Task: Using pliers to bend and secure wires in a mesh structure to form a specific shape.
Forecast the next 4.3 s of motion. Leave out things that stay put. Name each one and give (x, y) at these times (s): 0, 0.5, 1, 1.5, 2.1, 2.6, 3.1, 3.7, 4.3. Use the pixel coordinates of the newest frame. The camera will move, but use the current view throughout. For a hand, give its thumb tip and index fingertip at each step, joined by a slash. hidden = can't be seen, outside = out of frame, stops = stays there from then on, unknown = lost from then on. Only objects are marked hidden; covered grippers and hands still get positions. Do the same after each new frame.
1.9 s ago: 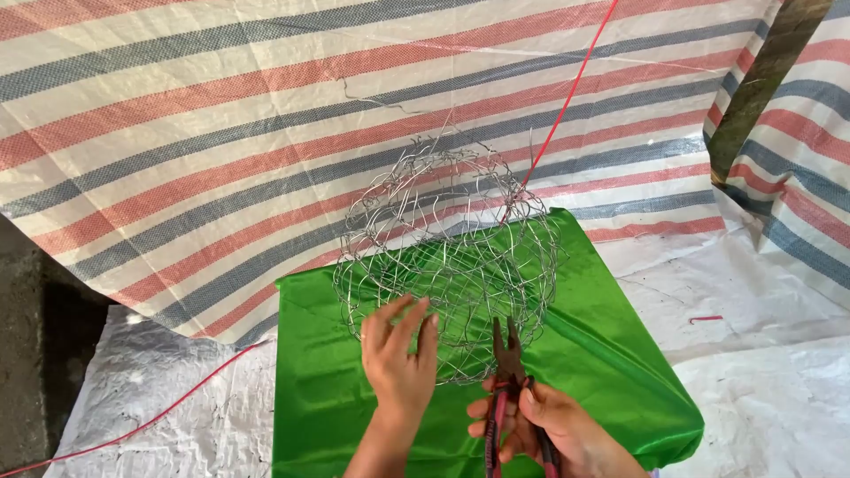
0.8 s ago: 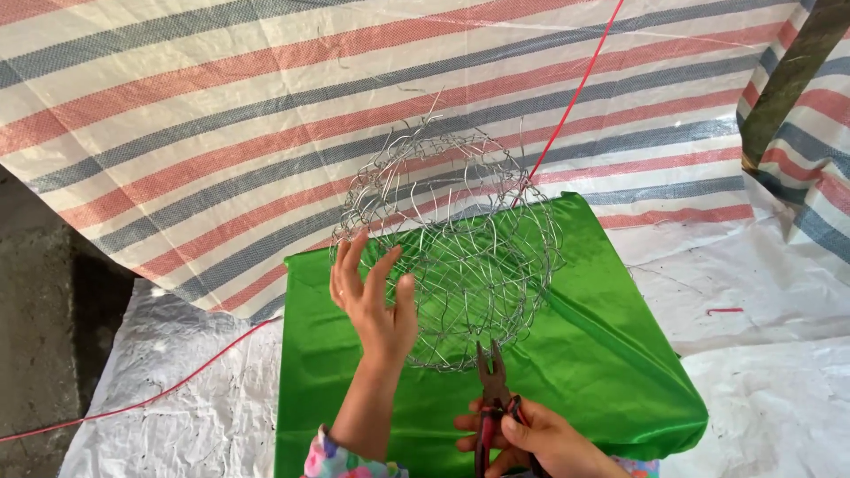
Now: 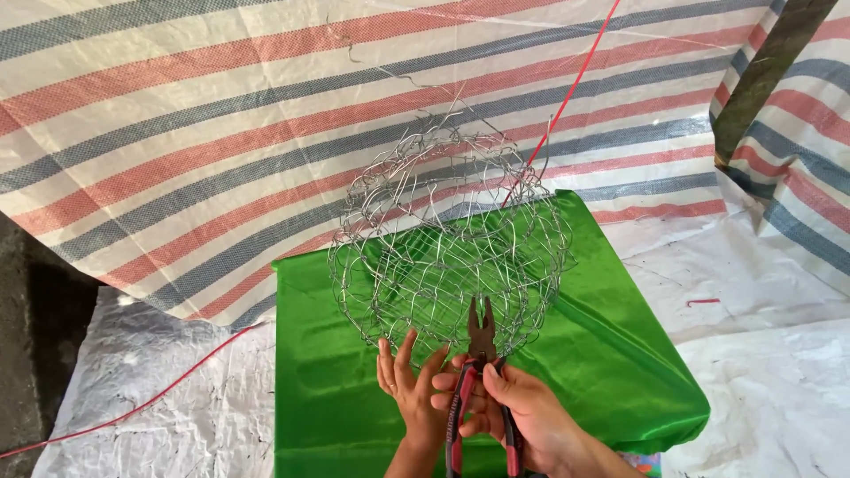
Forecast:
red and black pliers: (481, 356) (482, 359) (485, 360) (486, 363) (531, 375) (524, 379) (530, 377) (489, 385) (490, 385)
left hand: (463, 360)/(447, 350) (456, 372)/(446, 359) (445, 365)/(443, 362) (445, 366)/(441, 363) (512, 324)/(477, 298) (499, 317)/(488, 294) (465, 302)/(469, 282) stops
right hand: (489, 367)/(454, 362) (495, 369)/(457, 371) (494, 367)/(465, 375) (493, 379)/(465, 377) (546, 397)/(509, 390) (535, 397)/(500, 393) (541, 392)/(511, 389) (504, 390)/(471, 397) (501, 388)/(477, 398)

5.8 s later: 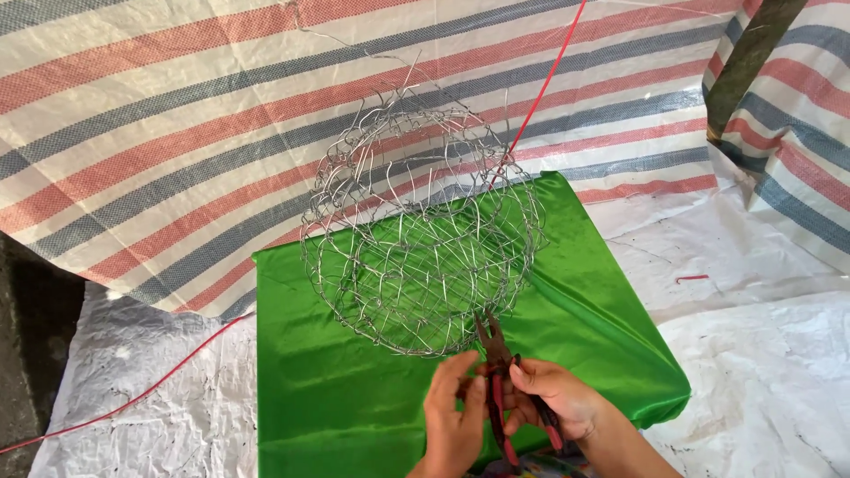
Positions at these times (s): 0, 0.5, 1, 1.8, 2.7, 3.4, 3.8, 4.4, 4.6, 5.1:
red and black pliers: (501, 361) (532, 361) (526, 357) (507, 357) (502, 361) (495, 364) (493, 366) (490, 367) (498, 382) (488, 391)
left hand: (480, 384)/(477, 357) (512, 374)/(479, 324) (496, 364)/(480, 318) (459, 374)/(484, 328) (465, 382)/(484, 333) (455, 383)/(477, 337) (450, 388)/(473, 342) (449, 386)/(466, 337) (465, 388)/(461, 337) (461, 375)/(457, 345)
right hand: (514, 370)/(492, 378) (543, 376)/(528, 379) (546, 364)/(516, 376) (525, 363)/(490, 374) (518, 365)/(488, 379) (513, 365)/(484, 380) (504, 370)/(481, 384) (500, 376)/(480, 388) (513, 399)/(486, 403) (497, 403)/(472, 409)

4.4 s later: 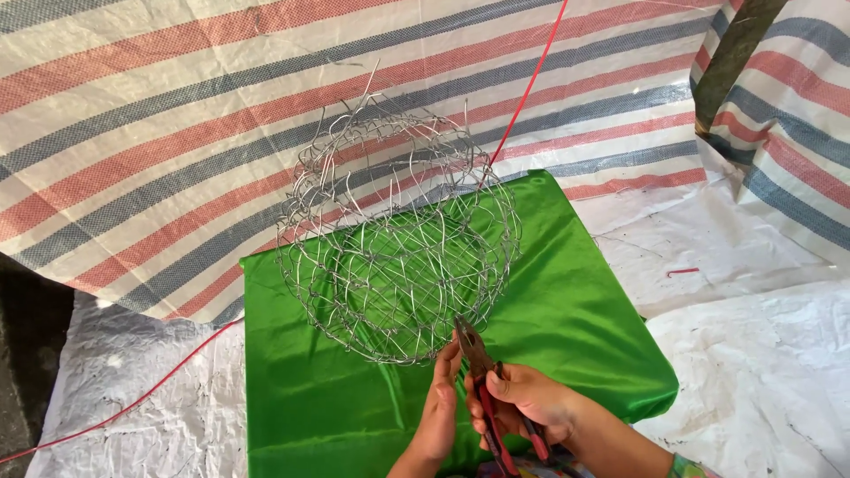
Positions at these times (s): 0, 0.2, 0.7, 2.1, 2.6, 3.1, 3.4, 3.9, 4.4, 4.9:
red and black pliers: (482, 368) (490, 382) (481, 391) (506, 375) (501, 376) (498, 376) (501, 379) (464, 355) (450, 322) (450, 325)
left hand: (440, 387)/(458, 338) (456, 389)/(452, 337) (454, 375)/(450, 346) (452, 337)/(438, 319) (442, 292)/(424, 266) (444, 282)/(423, 259) (445, 283)/(423, 262) (434, 305)/(433, 285) (442, 320)/(439, 293) (441, 314)/(438, 293)
right hand: (491, 376)/(472, 388) (505, 399)/(478, 403) (490, 403)/(465, 410) (513, 387)/(489, 389) (506, 386)/(486, 387) (502, 389)/(484, 389) (504, 392)/(487, 391) (480, 365)/(441, 375) (461, 321)/(430, 337) (456, 326)/(432, 341)

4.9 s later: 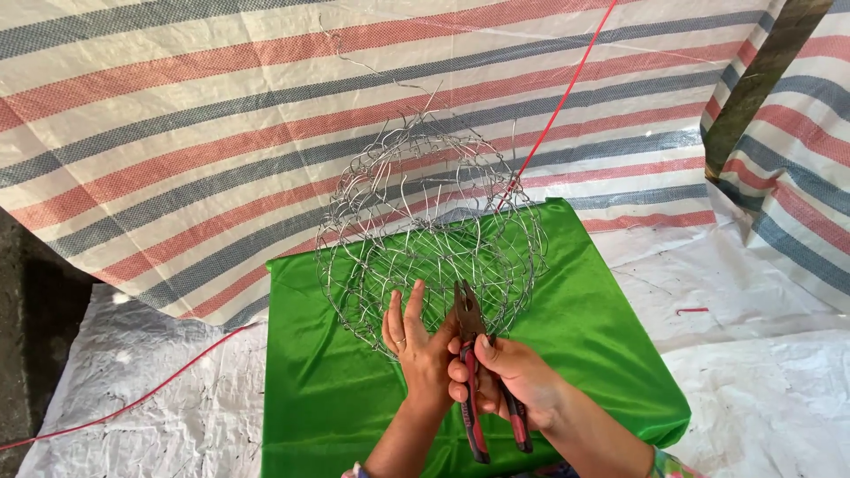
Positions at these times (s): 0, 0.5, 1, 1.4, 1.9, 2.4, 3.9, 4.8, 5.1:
red and black pliers: (473, 336) (468, 335) (478, 355) (464, 314) stops
left hand: (463, 325)/(462, 305) (463, 329)/(459, 307) (462, 322)/(457, 300) (455, 321)/(447, 330) (465, 335)/(457, 323) (464, 327)/(457, 315) (459, 323)/(457, 318) (459, 322)/(445, 281) (460, 323)/(451, 283)
right hand: (479, 337)/(454, 350) (475, 337)/(450, 351) (494, 360)/(459, 371) (481, 310)/(441, 324) (478, 312)/(451, 328) (473, 309)/(452, 326) (480, 303)/(445, 329) stops

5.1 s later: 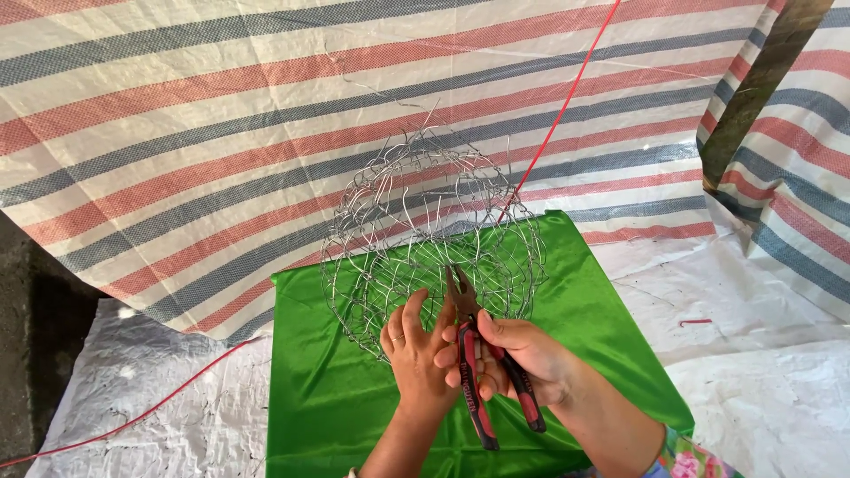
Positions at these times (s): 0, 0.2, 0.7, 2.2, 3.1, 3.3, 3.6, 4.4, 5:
wire mesh basket: (433, 252) (433, 252) (434, 251) (431, 264) (452, 259) (442, 260) (434, 267) (428, 281) (425, 276)
red and black pliers: (469, 319) (469, 316) (473, 314) (522, 366) (571, 372) (587, 363) (577, 365) (549, 332) (540, 382)
left hand: (463, 333)/(453, 293) (469, 338)/(455, 294) (465, 335)/(455, 294) (413, 325)/(401, 298) (363, 265)/(364, 266) (352, 286)/(353, 288) (353, 328)/(356, 341) (413, 353)/(409, 349) (434, 367)/(410, 359)
right hand: (483, 311)/(449, 339) (484, 310)/(451, 337) (486, 305)/(452, 334) (542, 375)/(498, 378) (584, 381)/(548, 378) (600, 374)/(562, 368) (590, 374)/(553, 369) (553, 337)/(520, 332) (547, 401)/(518, 391)

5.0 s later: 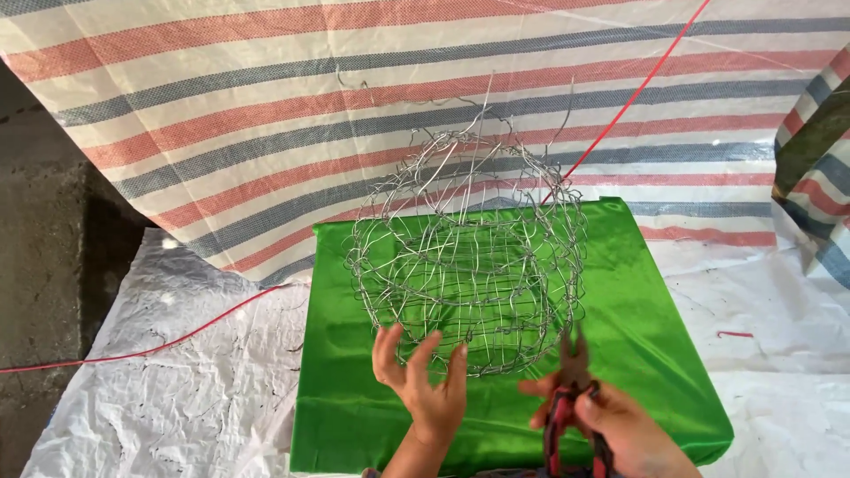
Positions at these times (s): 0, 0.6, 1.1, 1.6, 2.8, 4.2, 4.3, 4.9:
red and black pliers: (574, 380) (489, 387) (498, 392) (491, 397) (482, 397) (518, 409) (519, 406) (511, 399)
left hand: (464, 347)/(441, 335) (465, 344)/(460, 346) (462, 347)/(459, 346) (456, 347)/(460, 338) (455, 346)/(457, 338) (479, 393)/(487, 362) (484, 391)/(489, 363) (490, 400)/(492, 365)
right hand: (579, 401)/(547, 385) (500, 397)/(469, 409) (514, 397)/(485, 416) (508, 402)/(478, 424) (495, 402)/(463, 419) (536, 422)/(495, 428) (537, 419)/(494, 421) (530, 409)/(486, 415)

